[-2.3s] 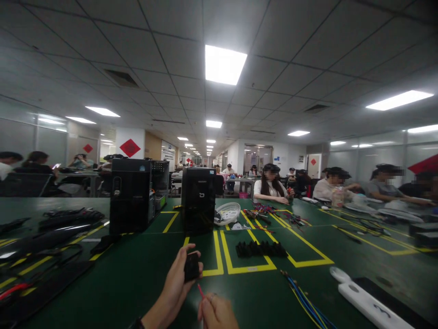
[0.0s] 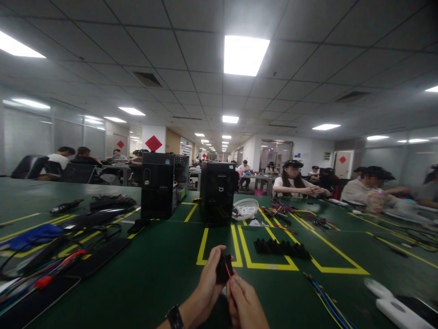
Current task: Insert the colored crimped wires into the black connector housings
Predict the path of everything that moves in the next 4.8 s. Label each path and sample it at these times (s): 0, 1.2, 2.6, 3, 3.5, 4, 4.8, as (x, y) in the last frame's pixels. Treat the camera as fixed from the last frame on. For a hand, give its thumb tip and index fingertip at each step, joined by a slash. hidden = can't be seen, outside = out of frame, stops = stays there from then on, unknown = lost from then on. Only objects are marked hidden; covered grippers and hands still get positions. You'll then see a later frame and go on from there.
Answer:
black connector housing: (224, 268) (225, 268) (225, 268) (226, 268) (229, 274) (210, 268) (216, 288)
red crimped wire: (228, 272) (164, 240) stops
left hand: (220, 248)/(223, 248) (212, 248)/(224, 250) (218, 251)/(227, 255) (221, 251)/(229, 256) (219, 254)/(227, 261) (206, 246)/(214, 253) (215, 257)/(221, 263)
right hand: (229, 275)/(228, 293) (222, 248)/(224, 256) (231, 264)/(227, 274) (233, 264)/(230, 274) (237, 270)/(234, 282) (241, 304)/(246, 324) (270, 241)/(266, 238)

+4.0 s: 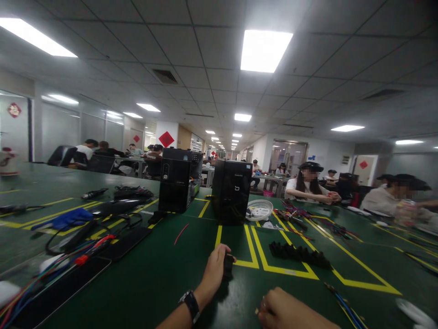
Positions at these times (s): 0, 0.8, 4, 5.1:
black connector housing: (228, 266) (237, 285) (188, 287) (188, 287)
left hand: (226, 244)/(232, 252) (234, 256)/(239, 262) (80, 250)/(81, 248) (258, 297)/(252, 296)
right hand: (262, 307)/(268, 328) (290, 247)/(285, 243) unknown

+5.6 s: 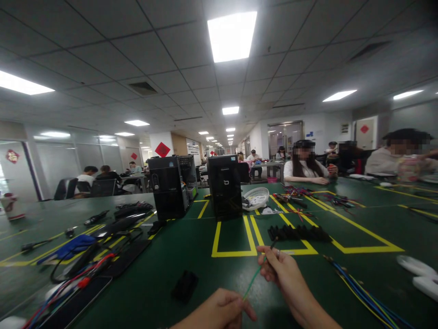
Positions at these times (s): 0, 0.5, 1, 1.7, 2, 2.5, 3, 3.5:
black connector housing: (185, 287) (185, 287) (186, 286) (233, 261) (238, 256) (240, 258) (244, 260) (245, 261)
green crimped wire: (254, 279) (255, 281) (270, 278) (277, 278) (258, 254) (250, 264) (251, 262) hidden
left hand: (248, 297)/(257, 321) (246, 315)/(255, 316) (187, 280)/(191, 276) (238, 246)/(233, 242) (247, 247)/(238, 240) (236, 239)/(242, 239) (239, 241)/(246, 243) (248, 246)/(248, 246)

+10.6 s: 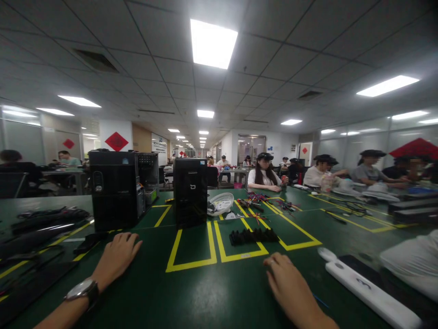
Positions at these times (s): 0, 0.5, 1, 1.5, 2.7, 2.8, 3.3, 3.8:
black connector housing: (235, 239) (235, 239) (235, 239) (235, 236) (206, 265) stops
dark crimped wire: hidden hidden hidden (279, 249) (211, 274) stops
right hand: (271, 272)/(261, 269) (295, 272)/(291, 272) (303, 256)/(298, 259) (280, 249)/(272, 249) (208, 272)/(211, 287) (209, 272)/(211, 287) (210, 273)/(211, 289) (209, 279)/(211, 295)

